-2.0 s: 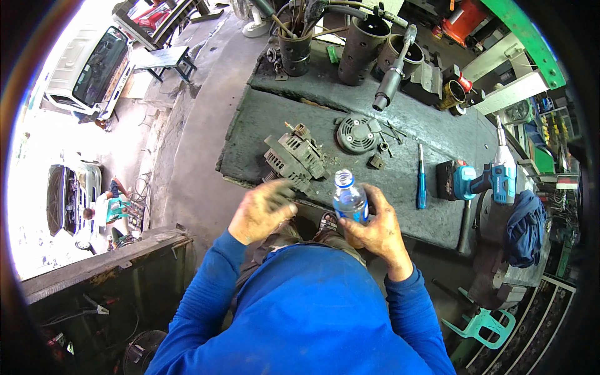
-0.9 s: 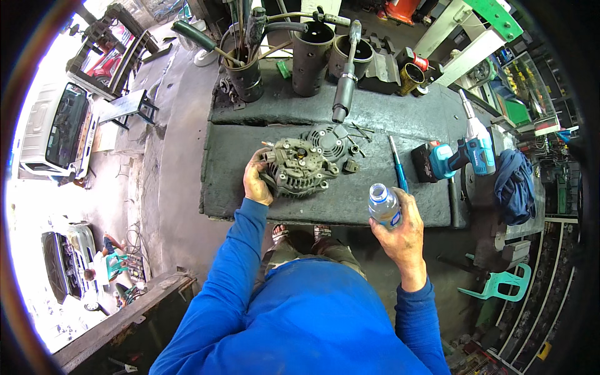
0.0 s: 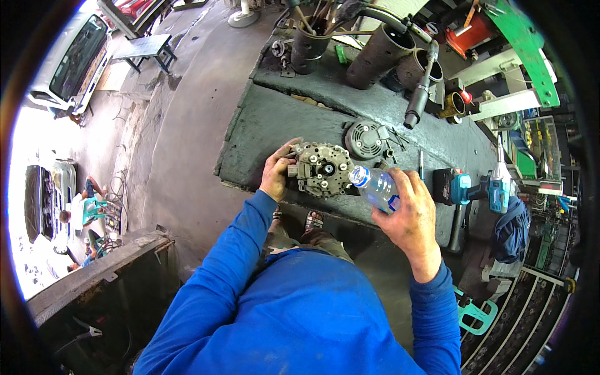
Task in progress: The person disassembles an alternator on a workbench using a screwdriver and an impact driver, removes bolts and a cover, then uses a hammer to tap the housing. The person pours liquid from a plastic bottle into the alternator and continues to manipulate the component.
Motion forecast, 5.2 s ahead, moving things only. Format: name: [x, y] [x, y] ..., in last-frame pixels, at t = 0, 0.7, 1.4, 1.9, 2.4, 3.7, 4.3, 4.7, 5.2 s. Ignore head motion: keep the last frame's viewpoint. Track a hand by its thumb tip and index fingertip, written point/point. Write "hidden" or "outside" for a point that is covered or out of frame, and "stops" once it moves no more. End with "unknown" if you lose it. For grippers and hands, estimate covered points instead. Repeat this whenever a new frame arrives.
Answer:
grey metal alternator: [322, 170] [325, 168] [325, 164] [313, 129] [308, 124] [336, 177] [329, 178] [330, 178] [344, 177]
clear plastic bottle with blue label: [378, 189] [377, 185] [392, 208] [400, 206] [401, 198] [399, 192] [378, 184] [378, 180] [392, 186]
left hand: [289, 162]/[299, 142] [292, 173]/[289, 149] [314, 192]/[305, 141] [310, 142]/[282, 126] [304, 133]/[273, 128] [336, 203]/[315, 156] [325, 204]/[308, 155] [325, 205]/[308, 152] [341, 200]/[334, 147]
right hand: [381, 205]/[391, 172] [381, 200]/[389, 166] [388, 223]/[405, 194] [394, 221]/[414, 194] [396, 212]/[413, 186] [401, 207]/[412, 176] [387, 200]/[386, 164] [390, 199]/[387, 161] [401, 204]/[402, 168]

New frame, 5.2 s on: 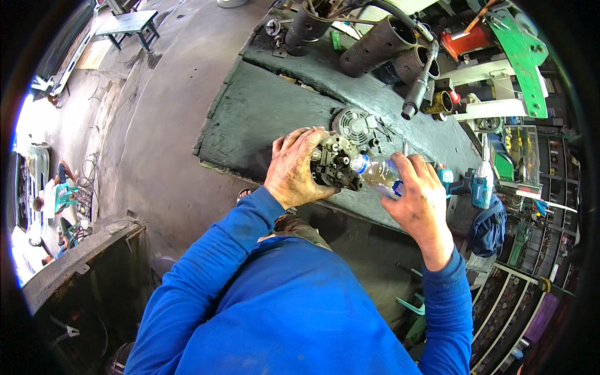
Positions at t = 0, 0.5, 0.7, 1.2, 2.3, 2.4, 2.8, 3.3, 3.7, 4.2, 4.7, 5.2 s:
grey metal alternator: [332, 162] [344, 166] stops
left hand: [327, 186]/[326, 131] [339, 188]/[347, 136] stops

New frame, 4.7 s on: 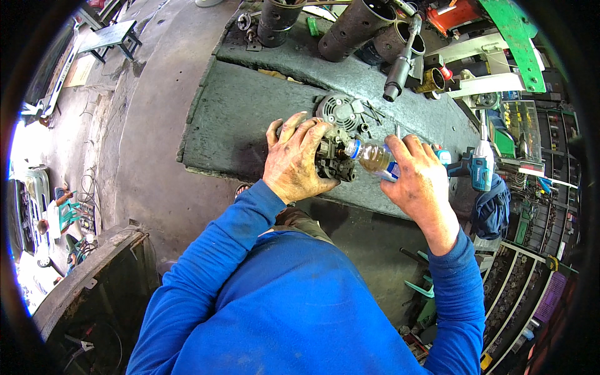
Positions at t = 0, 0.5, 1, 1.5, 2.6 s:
grey metal alternator: [331, 154] [332, 154] [323, 152] [311, 152] [289, 142]
clear plastic bottle with blue label: [378, 158] [378, 158] [383, 167] [415, 172] [423, 94]
left hand: [328, 177]/[328, 124] [328, 177]/[328, 124] [318, 178]/[310, 122] [302, 182]/[293, 126] [296, 172]/[263, 120]
right hand: [391, 179]/[391, 142] [391, 177]/[391, 140] [380, 183]/[395, 149] [400, 179]/[427, 159] [411, 91]/[437, 90]

